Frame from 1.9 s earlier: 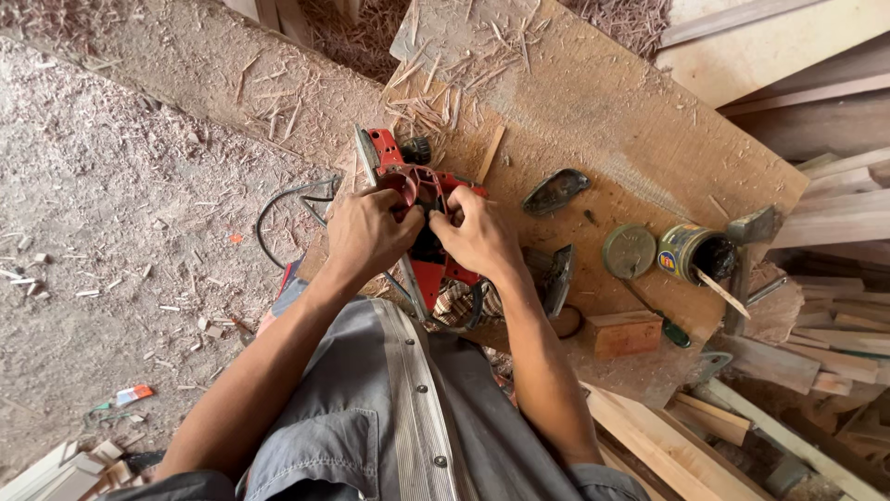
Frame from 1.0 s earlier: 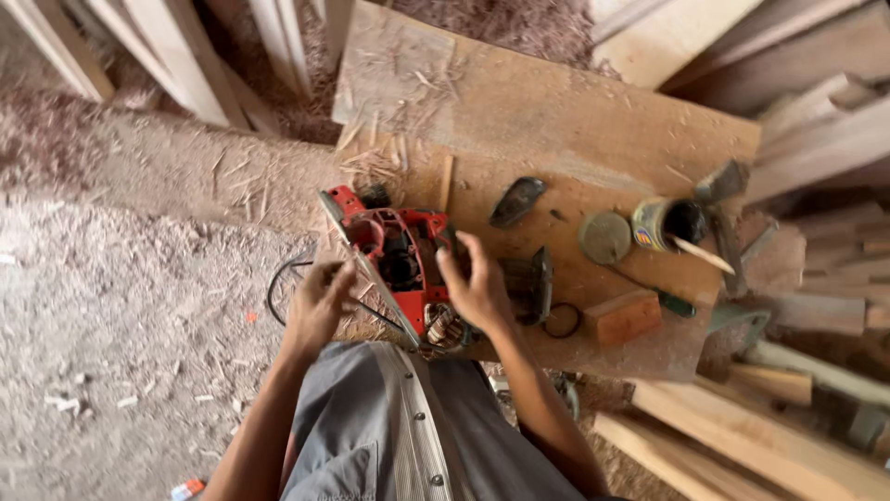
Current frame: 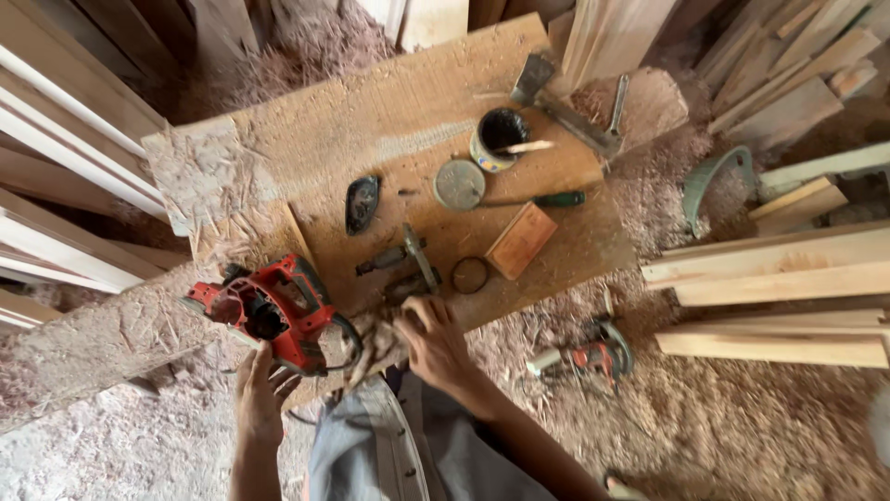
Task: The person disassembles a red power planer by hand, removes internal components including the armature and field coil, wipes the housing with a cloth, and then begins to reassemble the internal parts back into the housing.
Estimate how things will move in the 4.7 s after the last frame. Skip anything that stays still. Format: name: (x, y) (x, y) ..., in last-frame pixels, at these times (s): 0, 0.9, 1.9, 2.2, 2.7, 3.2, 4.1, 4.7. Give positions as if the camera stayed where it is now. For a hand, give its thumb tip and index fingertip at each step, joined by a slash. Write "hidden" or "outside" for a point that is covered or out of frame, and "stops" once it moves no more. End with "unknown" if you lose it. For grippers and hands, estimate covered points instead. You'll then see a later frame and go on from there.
red power planer housing: (271, 315) (249, 314) (253, 313) (250, 316) (255, 315) (257, 309) stops
striped cloth rag: (375, 344) (435, 262) (410, 282) (406, 270) (416, 260) (389, 281) (365, 261) (452, 319)
metal armature and cutter assembly: (407, 264) (407, 264) (407, 264) (407, 264) (362, 255) (332, 268) (327, 253) (368, 289)
left hand: (262, 345)/(277, 342) (172, 313)/(158, 302) (206, 324)/(226, 277) (213, 318)/(231, 280) (217, 315)/(229, 276) (218, 305)/(228, 271) (221, 285)/(230, 274) (218, 279)/(224, 268)
right hand: (406, 333)/(402, 322) (435, 254)/(440, 252) (393, 263)/(409, 251) (379, 268)/(390, 257) (399, 271)/(413, 251) (347, 302)/(357, 291) (334, 277)/(379, 233) (393, 310)/(433, 283)

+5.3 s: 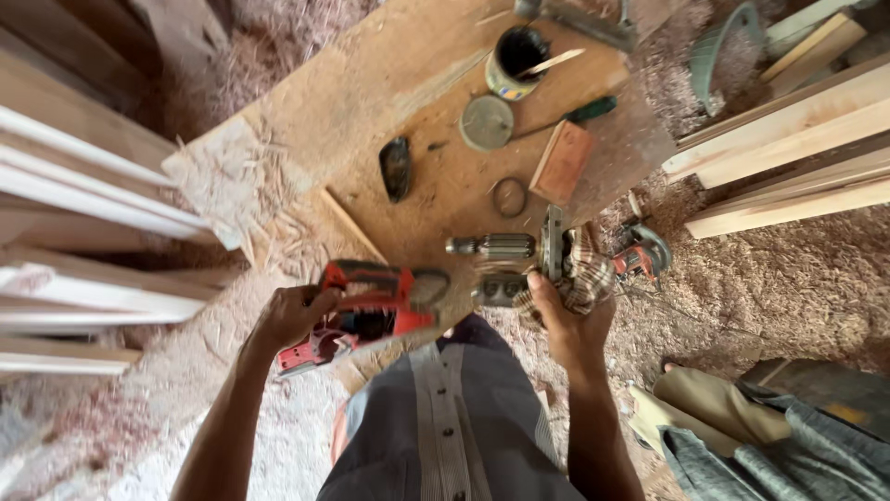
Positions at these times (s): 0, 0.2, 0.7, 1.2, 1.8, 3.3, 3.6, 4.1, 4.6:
red power planer housing: (359, 313) (354, 311) (317, 316) (328, 320) (294, 341) (338, 312) (313, 335) (251, 389) (264, 408)
striped cloth rag: (584, 276) (584, 272) (560, 281) (559, 277) (462, 241) (467, 260) stops
metal armature and cutter assembly: (521, 264) (531, 271) (506, 286) (503, 287) (440, 214) (450, 224) stops
thin flat wooden stick: (353, 225) (353, 225) (353, 225) hidden hidden hidden hidden (322, 222) (377, 240)
left hand: (331, 295)/(328, 306) (319, 305)/(325, 325) (283, 347)/(296, 345) (287, 373)/(294, 356) (270, 415)/(255, 395) (344, 355)/(276, 334) (327, 374)/(310, 338) (281, 430)/(245, 392) (297, 456)/(236, 420)
right hand: (541, 279)/(550, 263) (535, 282)/(561, 256) (513, 302)/(566, 243) (512, 302)/(547, 241) (446, 209)/(465, 182) (378, 270)/(352, 240) (388, 314)/(349, 269) (352, 245)/(361, 239) (387, 220)/(376, 176)

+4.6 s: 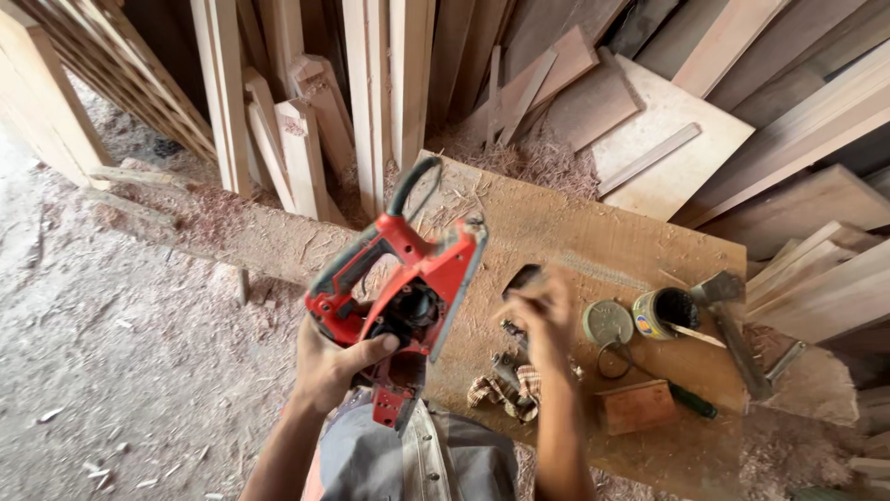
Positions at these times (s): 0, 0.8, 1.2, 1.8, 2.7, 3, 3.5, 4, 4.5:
red power planer housing: (403, 299) (450, 304) (450, 297) (452, 292) (428, 294) (430, 293) (437, 283) (440, 274) (442, 255)
thin flat wooden stick: (512, 303) (459, 359) (448, 355) (432, 338) (391, 317) (389, 319) (377, 333) (395, 318) (648, 399)
left hand: (394, 341)/(372, 288) (432, 340)/(427, 290) (432, 335)/(418, 277) (430, 327)/(414, 259) (416, 322)/(412, 248) (417, 324)/(412, 248) (415, 312)/(407, 249) (426, 303)/(409, 254) (412, 308)/(363, 259)
right hand: (517, 302)/(534, 277) (462, 340)/(472, 331) (471, 332)/(475, 329) (463, 307)/(470, 307) (456, 301)/(432, 294) (448, 305)/(434, 298) (461, 308)/(470, 308) (446, 316)/(426, 301) (743, 404)/(692, 378)

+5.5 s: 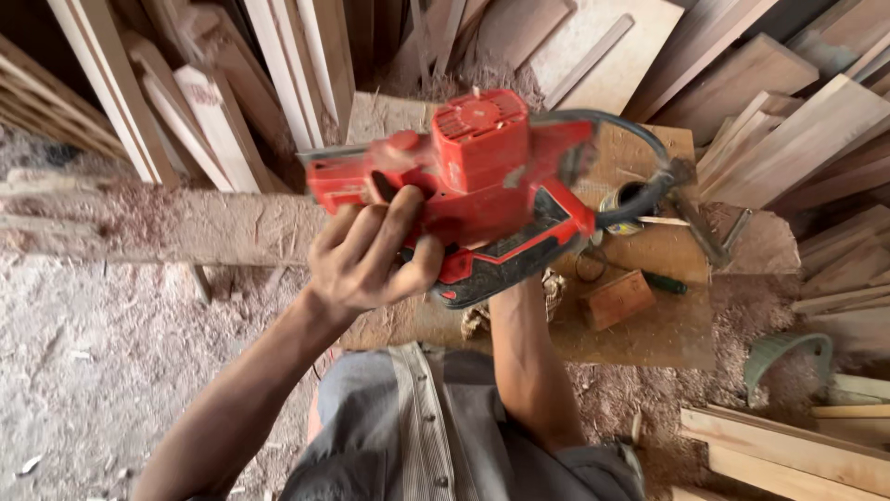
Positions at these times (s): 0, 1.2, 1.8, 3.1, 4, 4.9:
red power planer housing: (466, 188) (419, 176) (386, 202) (431, 252) (403, 265) (408, 272)
thin flat wooden stick: hidden (469, 273) (469, 273) hidden (450, 273) (402, 270)
left hand: (425, 225)/(427, 236) (399, 232)/(371, 230) (387, 254)/(351, 201) (424, 287)/(420, 262) (383, 290)/(394, 274) (388, 304)/(397, 266)
right hand: (535, 173)/(512, 166) (521, 173)/(489, 145) (552, 225)/(514, 194) (447, 294)/(457, 281) (501, 340)/(503, 313) (419, 286)/(403, 270)

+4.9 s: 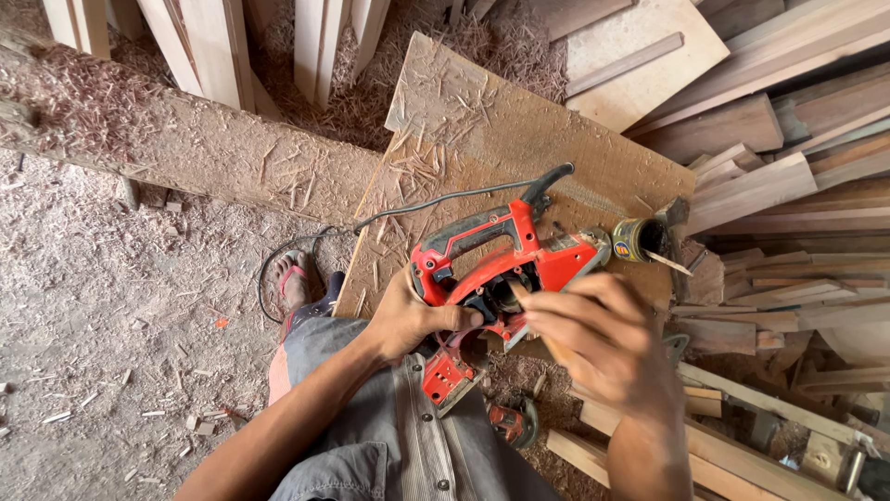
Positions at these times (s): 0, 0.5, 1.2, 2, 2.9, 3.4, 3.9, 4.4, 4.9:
red power planer housing: (494, 285) (495, 292) (491, 289) (490, 274) (641, 290) (643, 263) (601, 260) (582, 257) (443, 244)
thin flat wooden stick: (540, 320) (544, 312) (545, 306) (604, 312) (498, 324) (463, 328) stops
left hand: (475, 322)/(474, 269) (481, 322)/(475, 277) (477, 320)/(475, 274) (473, 316)/(463, 251) (580, 311)/(587, 337) (590, 285)/(598, 320) (552, 282)/(566, 323) (545, 287)/(555, 306) (445, 289)/(412, 247)
right hand: (536, 327)/(538, 317) (534, 309)/(523, 304) (542, 309)/(536, 302) (592, 311)/(605, 309) (549, 242)/(532, 228) (602, 237)/(585, 215) (571, 231)/(554, 206) (547, 197)/(528, 177) (576, 303)/(570, 291)

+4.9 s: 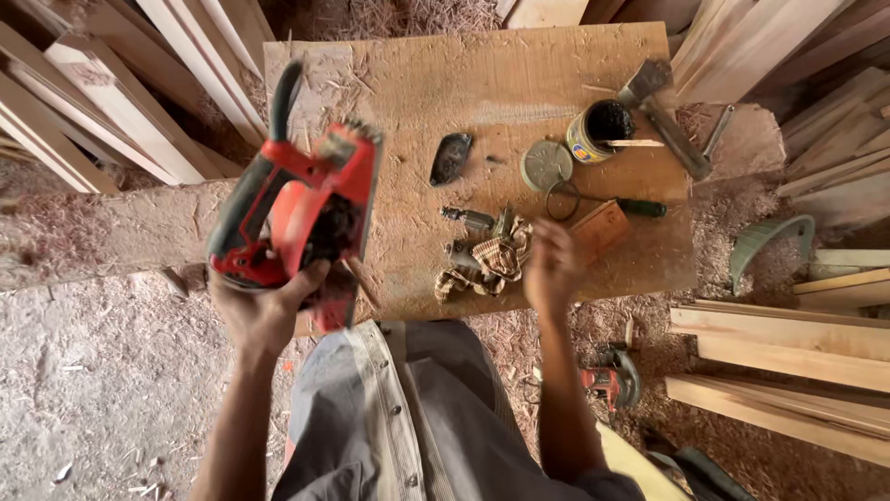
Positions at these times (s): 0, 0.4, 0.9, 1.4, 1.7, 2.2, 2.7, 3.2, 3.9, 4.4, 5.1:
red power planer housing: (309, 223) (361, 243) (375, 244) (378, 249) (378, 247) (379, 253) (373, 249) (375, 262) (372, 256) stops
striped cloth rag: (498, 259) (495, 258) (494, 262) (492, 268) (491, 271) (488, 288) (487, 292) (487, 275) (506, 273) (500, 272) (491, 280)
metal armature and cutter assembly: (481, 234) (475, 231) (472, 227) (481, 234) (482, 233) (480, 242) (486, 241) (496, 214) (454, 215) (462, 229) (457, 222)
left hand: (316, 266)/(268, 236) (363, 269)/(347, 259) (379, 269)/(362, 261) (384, 267)/(366, 263) (382, 272)/(370, 261) (331, 256)/(344, 258) (332, 242)/(339, 248) (338, 266)/(338, 271) (453, 206)/(442, 191) (358, 189)/(365, 203) (284, 246)/(277, 236)
right hand: (538, 234)/(538, 223) (495, 243)/(510, 249) (500, 243)/(519, 238) (493, 251)/(499, 256) (496, 249)/(498, 258) (510, 264)/(510, 265) (522, 266)/(508, 261) (541, 247)/(525, 235) (514, 256)/(504, 248) (514, 251)/(503, 251) (523, 250)/(507, 239)

